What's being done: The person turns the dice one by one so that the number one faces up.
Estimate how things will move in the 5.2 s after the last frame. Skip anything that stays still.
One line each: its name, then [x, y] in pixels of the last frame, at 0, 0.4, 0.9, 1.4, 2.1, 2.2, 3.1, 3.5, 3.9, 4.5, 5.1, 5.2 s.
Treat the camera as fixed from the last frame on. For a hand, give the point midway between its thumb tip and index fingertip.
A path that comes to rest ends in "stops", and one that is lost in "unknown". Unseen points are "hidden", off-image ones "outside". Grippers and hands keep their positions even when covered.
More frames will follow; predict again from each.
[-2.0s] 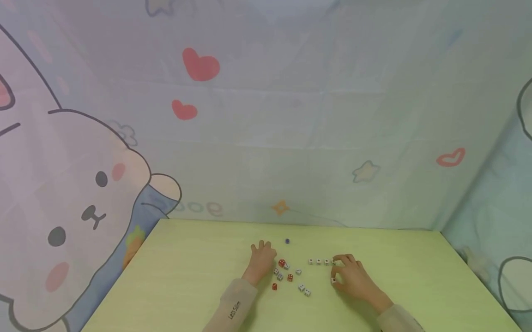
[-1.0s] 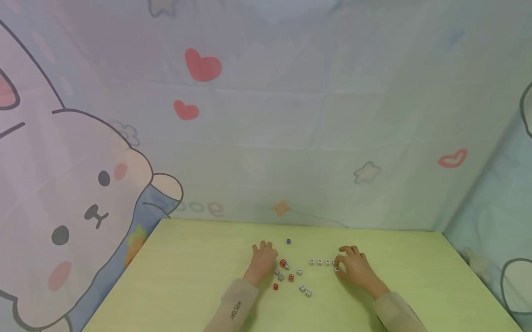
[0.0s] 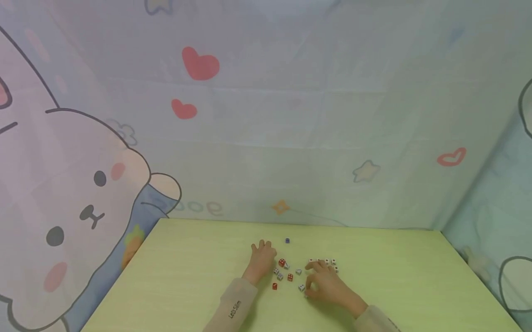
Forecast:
white die: [307, 292] [307, 292] [309, 293] [309, 292] [309, 290] [309, 290] [311, 289] [310, 287] [309, 288] [310, 284] stops
right hand: [302, 284] [302, 283] [305, 286] [305, 283] [306, 282] [306, 283] [307, 278] stops

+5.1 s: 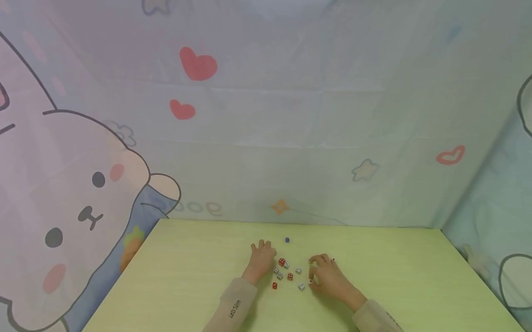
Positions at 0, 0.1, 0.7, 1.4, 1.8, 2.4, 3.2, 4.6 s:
white die: [311, 281] [312, 282] [324, 271] [329, 268] [329, 266] hidden hidden hidden
right hand: [306, 276] [307, 275] [318, 265] [322, 261] [319, 261] [298, 278] stops

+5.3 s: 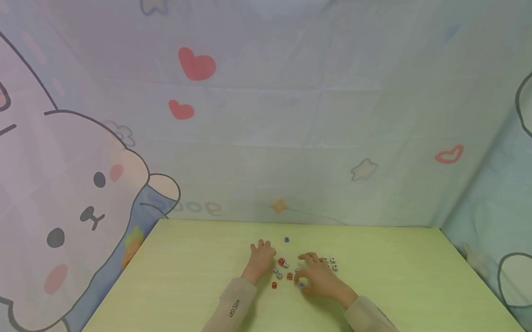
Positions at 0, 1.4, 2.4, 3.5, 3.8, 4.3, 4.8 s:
white die: [302, 286] [300, 285] [302, 285] [312, 275] [315, 267] [314, 266] [324, 267]
right hand: [295, 279] [297, 278] [297, 279] [307, 267] [308, 261] [308, 261] [316, 261]

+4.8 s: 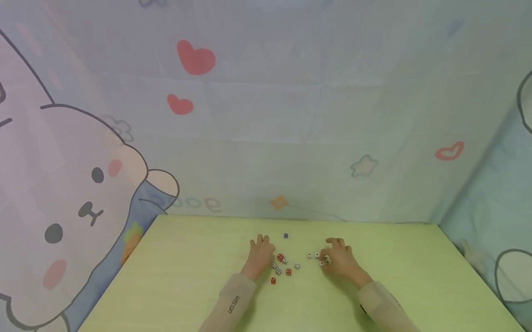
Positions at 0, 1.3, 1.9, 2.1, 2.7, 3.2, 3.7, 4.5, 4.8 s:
white die: [297, 267] [297, 265] [298, 265] [298, 267] [300, 267] [300, 267] [298, 268] [307, 265] [310, 263]
right hand: [316, 257] [294, 258] [294, 259] [295, 260] [294, 261] [293, 262] [294, 262] [303, 259] [305, 257]

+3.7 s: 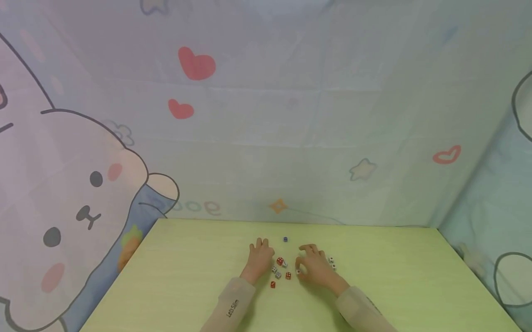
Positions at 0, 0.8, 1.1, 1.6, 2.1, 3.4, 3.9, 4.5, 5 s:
white die: [298, 271] [306, 268] [310, 266] stops
right hand: [294, 265] [302, 262] [305, 260] [305, 259] [306, 259] [324, 259] [310, 242] [286, 232] [281, 232]

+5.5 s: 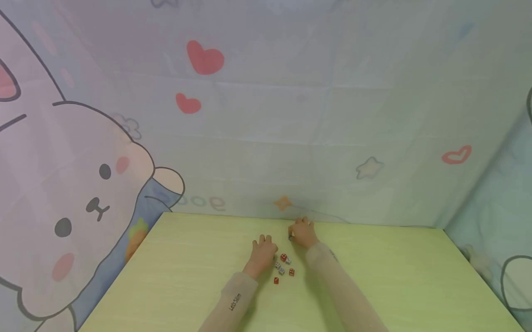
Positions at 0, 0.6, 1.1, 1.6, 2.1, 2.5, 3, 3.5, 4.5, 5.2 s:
blue die: [290, 238] [293, 240] [293, 241] [294, 241] [294, 241] [296, 241] [297, 241] stops
right hand: [287, 233] [290, 236] [290, 235] [291, 237] [291, 237] [293, 237] [295, 238] stops

